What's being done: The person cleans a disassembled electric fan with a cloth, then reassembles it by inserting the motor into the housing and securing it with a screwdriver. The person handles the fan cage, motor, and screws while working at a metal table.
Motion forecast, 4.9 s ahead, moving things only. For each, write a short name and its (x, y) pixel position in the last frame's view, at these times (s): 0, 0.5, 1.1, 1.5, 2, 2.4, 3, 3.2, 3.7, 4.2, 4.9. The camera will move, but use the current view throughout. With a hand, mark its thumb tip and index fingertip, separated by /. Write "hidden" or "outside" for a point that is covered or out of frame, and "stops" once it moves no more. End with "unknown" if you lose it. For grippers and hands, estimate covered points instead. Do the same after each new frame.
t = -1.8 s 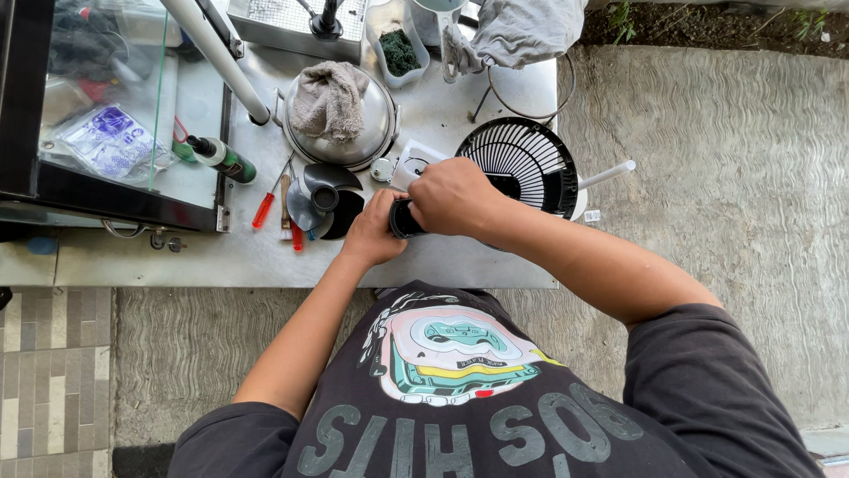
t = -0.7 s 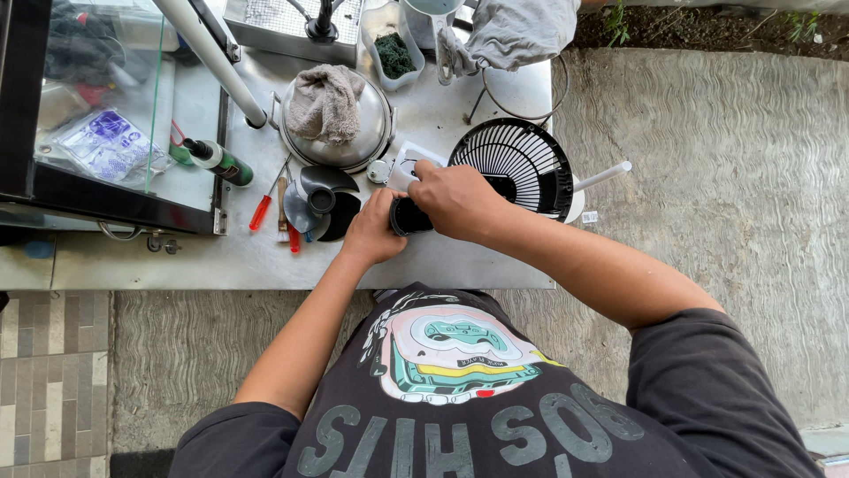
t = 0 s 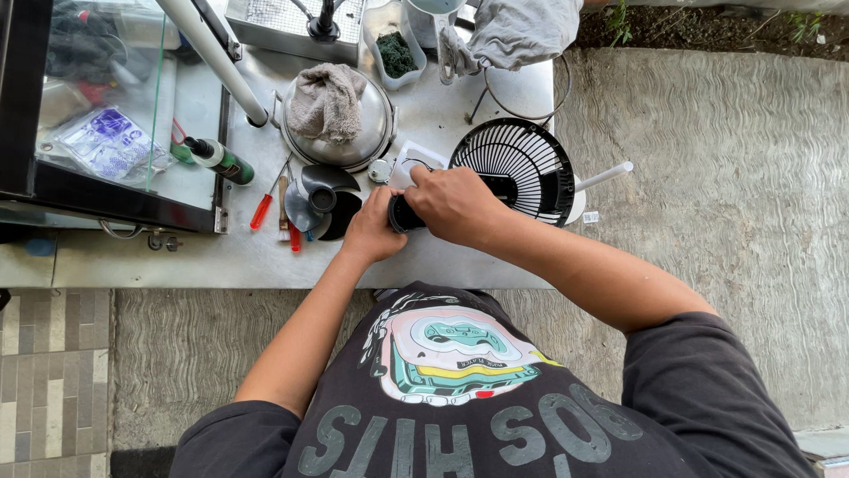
right hand: (425, 207)/(429, 201) (428, 204)/(423, 190) (438, 206)/(445, 185) (403, 195)/(435, 182) (408, 198)/(415, 173) (395, 181)/(412, 158) (409, 192)/(400, 156) (408, 189)/(405, 153) (402, 203)/(396, 174) (412, 206)/(402, 175) (420, 237)/(425, 227)

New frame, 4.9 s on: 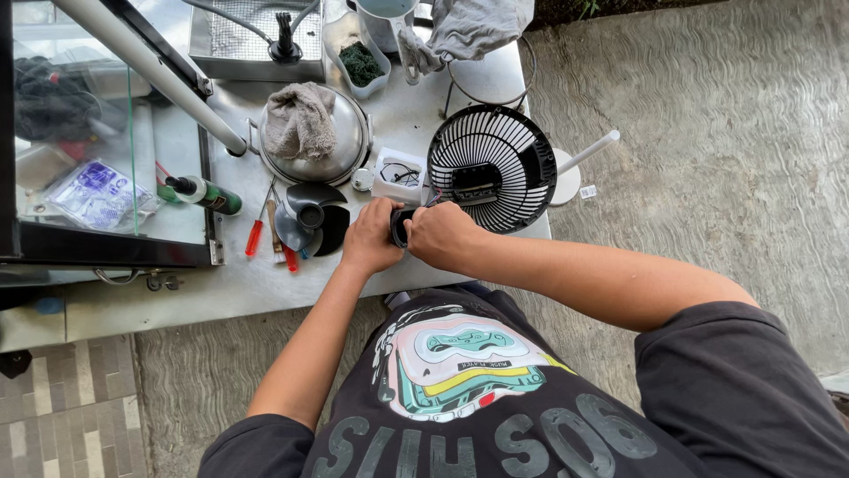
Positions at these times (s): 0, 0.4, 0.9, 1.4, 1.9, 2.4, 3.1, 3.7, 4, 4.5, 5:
black fan motor housing: (402, 226) (404, 230) (407, 228) (415, 231) (419, 232) (447, 216) stops
dark blue-handled screwdriver: hidden hidden hidden (456, 214) (466, 191) (455, 219) (464, 217) (487, 222) (492, 224) (501, 228) (503, 228)
small metal screw: hidden hidden hidden hidden hidden hidden hidden (419, 226) (423, 228) (427, 231) (435, 231)
left hand: (407, 227)/(397, 208) (393, 243)/(396, 212) (397, 239)/(398, 209) (398, 245)/(400, 209) (397, 252)/(388, 207) (400, 246)/(394, 236) (401, 239)/(396, 237) (417, 233)/(416, 226) (418, 234)/(419, 228) (423, 234)/(424, 228) (432, 233)/(433, 228)
right hand: (418, 236)/(422, 226) (435, 247)/(428, 238) (437, 243)/(427, 233) (476, 228)/(451, 204) (473, 212)/(466, 187) (472, 235)/(457, 211) (481, 232)/(463, 210) (508, 233)/(485, 213) (515, 236)/(491, 215) (521, 236)/(500, 219) (524, 235)/(504, 218)

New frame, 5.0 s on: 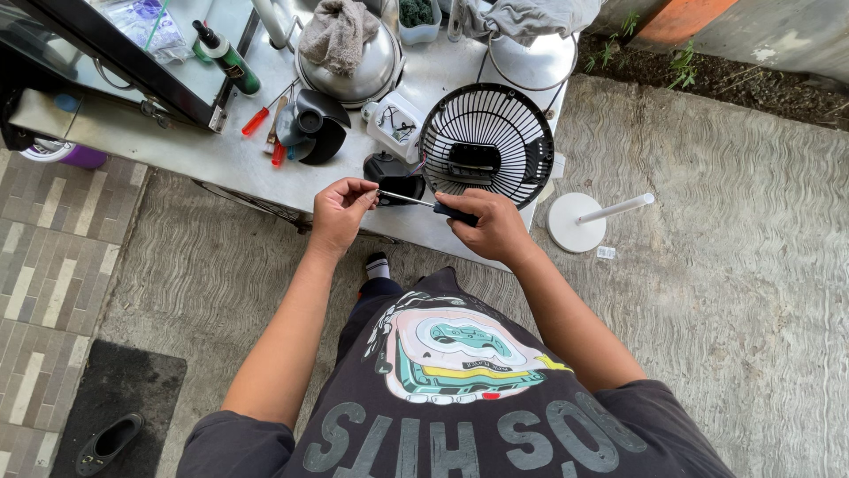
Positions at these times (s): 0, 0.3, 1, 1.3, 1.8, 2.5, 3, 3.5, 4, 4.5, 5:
black fan motor housing: (394, 179) (394, 179) (397, 186) (394, 185) (382, 174) (389, 178) (393, 180) (396, 181) (373, 180) (357, 176) (364, 179)
dark blue-handled screwdriver: (436, 207) (436, 211) (459, 199) (447, 203) (418, 199) (417, 197) (414, 198) (410, 196) (391, 194) (371, 189) (379, 195)
small metal screw: (378, 191) (379, 192) (403, 169) (395, 185) hidden hidden hidden hidden hidden hidden hidden
left hand: (374, 192)/(377, 188) (379, 194)/(380, 188) (382, 207)/(381, 156) (371, 200)/(384, 156) (376, 197)/(375, 149) (382, 201)/(380, 152) (384, 203)/(382, 154) (386, 204)/(384, 156) (361, 199)/(361, 150) (343, 193)/(347, 148) (342, 194)/(356, 152)
right hand: (455, 222)/(439, 197) (451, 228)/(439, 200) (473, 217)/(475, 196) (462, 221)/(459, 203) (430, 215)/(424, 198) (422, 210)/(416, 192) (421, 210)/(413, 193) (415, 207)/(413, 194) (393, 204)/(400, 183) (371, 194)/(385, 180) (388, 198)/(408, 191)

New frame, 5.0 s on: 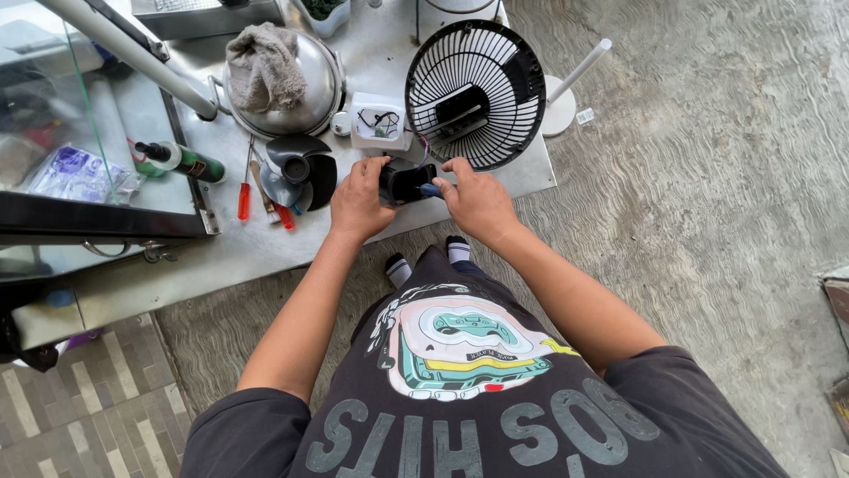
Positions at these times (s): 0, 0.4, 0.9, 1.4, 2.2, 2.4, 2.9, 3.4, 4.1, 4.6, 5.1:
black fan motor housing: (406, 182) (407, 179) (410, 179) (410, 180) (399, 173) (396, 175) (394, 172) (390, 168) stops
dark blue-handled screwdriver: (428, 189) (428, 189) (429, 193) (431, 193) (443, 200) (443, 197) (437, 195) (433, 191) (428, 189) stops
left hand: (390, 206)/(384, 160) (391, 203)/(384, 157) (393, 201)/(388, 156) (397, 202)/(387, 154) (434, 205)/(436, 190) (432, 201)/(432, 190) (431, 200)/(428, 184) (422, 201)/(424, 181) (411, 194)/(418, 177) stops
right hand: (440, 188)/(452, 171) (434, 195)/(448, 180) (431, 200)/(443, 189) (436, 201)/(440, 187) (453, 179)/(444, 195) (439, 217)/(448, 178) (453, 183)/(449, 193) (433, 200)/(443, 184) (433, 200)/(444, 190) (433, 204)/(436, 183) (420, 207)/(429, 177)

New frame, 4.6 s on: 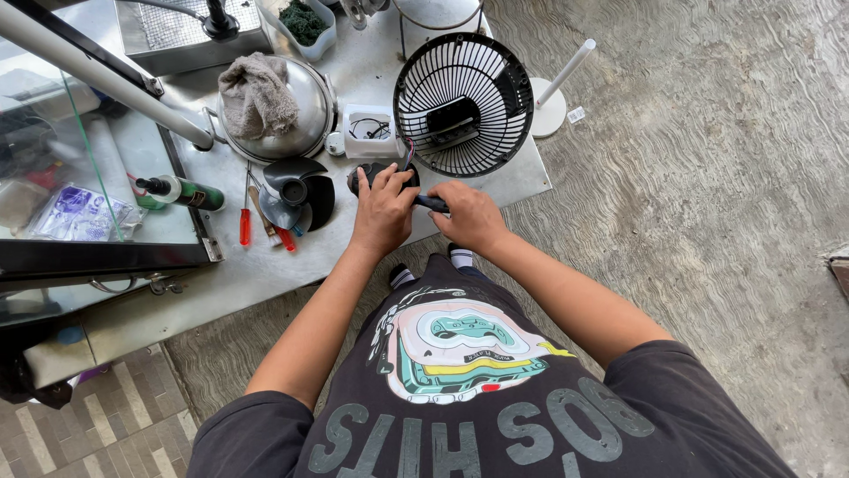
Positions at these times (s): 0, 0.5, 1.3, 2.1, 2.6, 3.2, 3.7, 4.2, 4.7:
black fan motor housing: (383, 179) (381, 181) (394, 182) (397, 190) (390, 192) (357, 200) (357, 200) (399, 180) (399, 170)
dark blue-handled screwdriver: (426, 200) (423, 202) (412, 204) (420, 209) (435, 208) (515, 101) (478, 84) (515, 70) hidden
black round fan cage: (463, 105) (463, 105) (463, 105) (463, 105) (463, 105) (506, 110) (513, 106) (522, 95) (572, 67)
left hand: (411, 205)/(416, 190) (409, 204)/(410, 193) (383, 209)/(375, 160) (382, 213)/(374, 165) (382, 218)/(370, 169) (445, 148)/(437, 115) (480, 138)/(472, 102) (465, 162)/(439, 142) (444, 147)/(406, 159)
right hand: (431, 215)/(433, 193) (418, 219)/(426, 189) (416, 212)/(406, 195) (421, 205)/(412, 199) (455, 206)/(439, 199) (578, 97)/(571, 77) (545, 59)/(541, 40) (573, 31)/(570, 25) (565, 72)/(560, 59)

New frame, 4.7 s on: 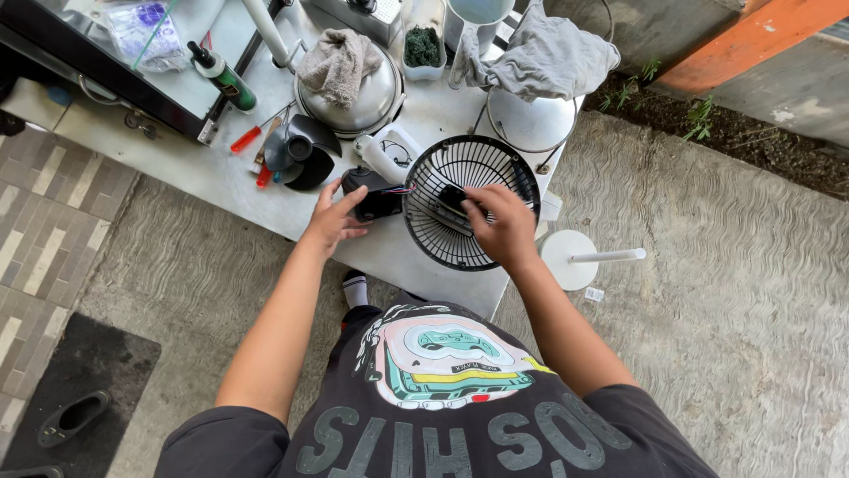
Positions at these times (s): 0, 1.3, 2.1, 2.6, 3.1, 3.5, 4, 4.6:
black fan motor housing: (371, 194) (346, 142) (425, 172) (464, 194) (459, 193) (460, 197) (448, 206) (443, 209)
black round fan cage: (471, 203) (323, 185) (366, 193) (400, 198) (426, 198) (438, 197) stops
white plastic housing with wires: (391, 153) (391, 153) (391, 153) (391, 153) (391, 153) (377, 143) (370, 158) (360, 144)
left hand: (361, 191)/(343, 180) (281, 175)/(251, 99) (328, 190)/(327, 148) (352, 183)/(363, 157) (380, 189)/(391, 165) (386, 163)/(383, 150) (368, 191)/(364, 170) (392, 173)/(385, 143)
right hand: (466, 203)/(468, 190) (276, 182)/(304, 132) (355, 197)/(387, 163) (428, 199)/(436, 174) (435, 205)/(466, 159) (439, 209)/(470, 165) (436, 219)/(459, 175) (436, 226)/(454, 179)

